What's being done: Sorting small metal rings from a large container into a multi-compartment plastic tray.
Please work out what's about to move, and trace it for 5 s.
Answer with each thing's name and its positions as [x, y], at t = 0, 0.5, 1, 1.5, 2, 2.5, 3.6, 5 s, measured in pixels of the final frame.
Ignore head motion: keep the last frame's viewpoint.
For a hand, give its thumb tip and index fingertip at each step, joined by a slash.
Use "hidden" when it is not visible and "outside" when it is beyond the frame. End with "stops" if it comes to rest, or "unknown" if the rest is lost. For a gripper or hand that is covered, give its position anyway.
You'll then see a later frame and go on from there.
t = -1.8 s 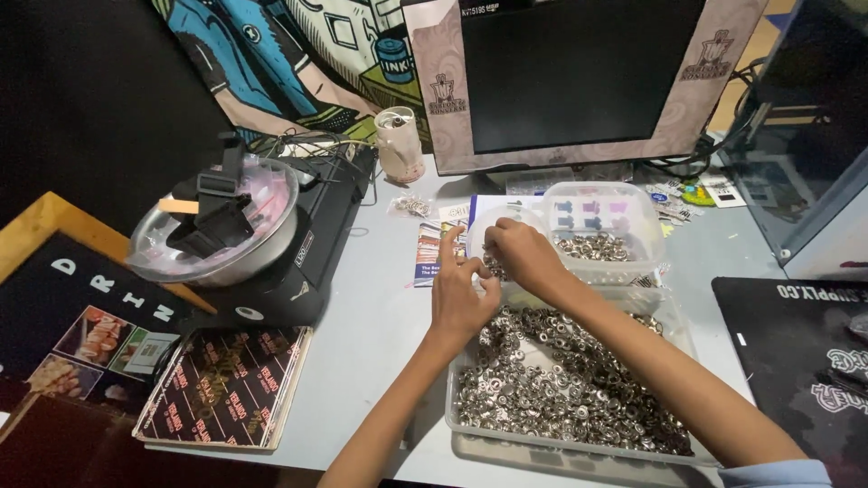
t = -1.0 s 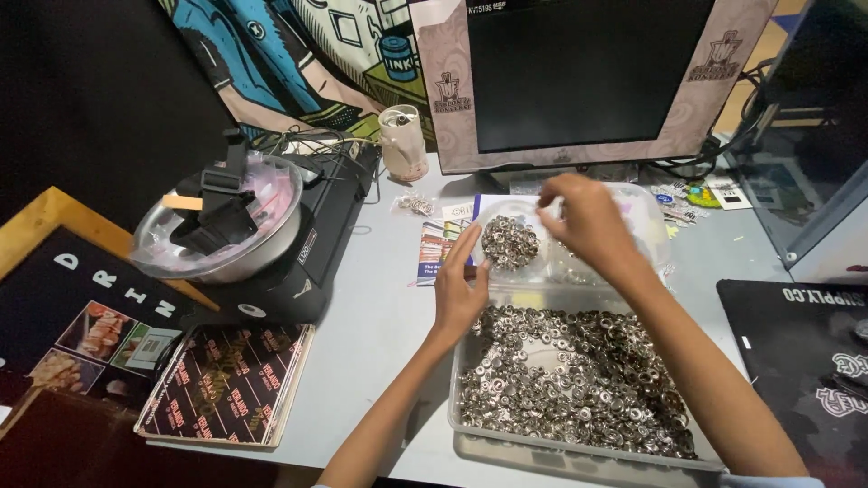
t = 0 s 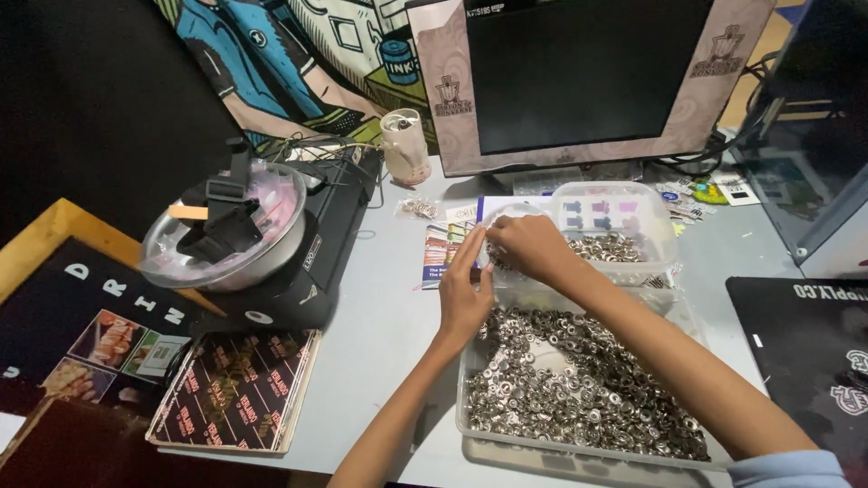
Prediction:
small round clear plastic cup: [514, 240] [516, 247] [513, 261] stops
left hand: [490, 271]/[485, 230] [499, 265]/[480, 229] [514, 281]/[499, 250] [512, 273]/[497, 268] [510, 269]/[495, 264] [509, 282]/[503, 263] [527, 289]/[530, 285] [522, 275]/[518, 271]
right hand: [504, 248]/[496, 242] [574, 215]/[575, 203] [602, 244]/[598, 238] [578, 244]/[581, 257] [581, 276]/[569, 267] [622, 231]/[605, 223] [561, 355]/[559, 349] [536, 278]/[519, 270]

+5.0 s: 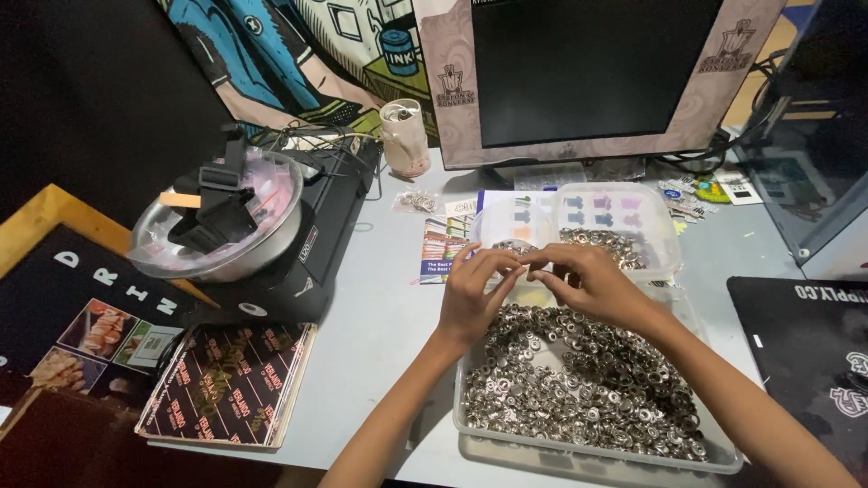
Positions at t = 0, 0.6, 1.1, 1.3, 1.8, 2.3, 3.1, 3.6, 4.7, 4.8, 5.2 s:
small metal ring: hidden hidden hidden hidden hidden hidden hidden hidden [525, 265] [505, 259] hidden
left hand: [522, 271]/[519, 268] [497, 257]/[494, 247] [500, 263]/[499, 250] [499, 263]/[499, 250] [504, 266]/[507, 254] [507, 267]/[512, 257] [508, 272]/[518, 263] [508, 271]/[522, 258] [522, 270]/[522, 268] [502, 257]/[502, 255] [494, 253]/[492, 251]
right hand: [537, 275]/[519, 266] [550, 340]/[541, 333] [548, 348]/[544, 347] [550, 349]/[549, 353] [550, 350]/[552, 359] [553, 358]/[555, 360] [555, 354]/[557, 362] [546, 346]/[546, 347] [544, 277]/[531, 268] [543, 279]/[529, 268] [536, 290]/[519, 284]

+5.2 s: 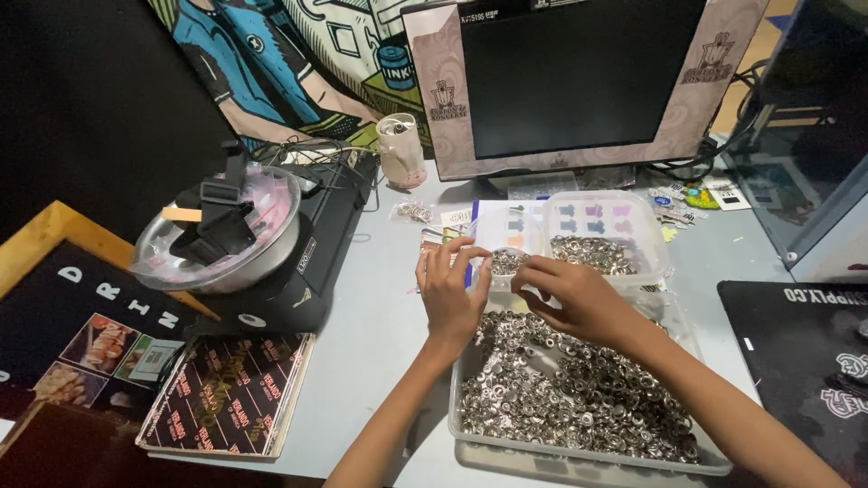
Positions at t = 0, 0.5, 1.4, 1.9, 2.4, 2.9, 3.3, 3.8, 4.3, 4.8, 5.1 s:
left hand: [487, 261]/[485, 258] [489, 262]/[488, 259] [490, 265]/[490, 260] [489, 266]/[491, 260] [489, 266]/[491, 260] [503, 276]/[513, 271] [512, 283]/[520, 268] [501, 274]/[510, 269] [488, 270]/[498, 257] [490, 270]/[501, 262] [491, 272]/[502, 265]
right hand: [528, 296]/[511, 291] [530, 344]/[515, 342] [531, 368]/[522, 362] [532, 365]/[523, 359] [536, 371]/[526, 360] [526, 353]/[527, 349] [523, 285]/[521, 279] [524, 279]/[522, 271] [524, 295]/[514, 286] [526, 361]/[523, 358] [528, 361]/[521, 357]

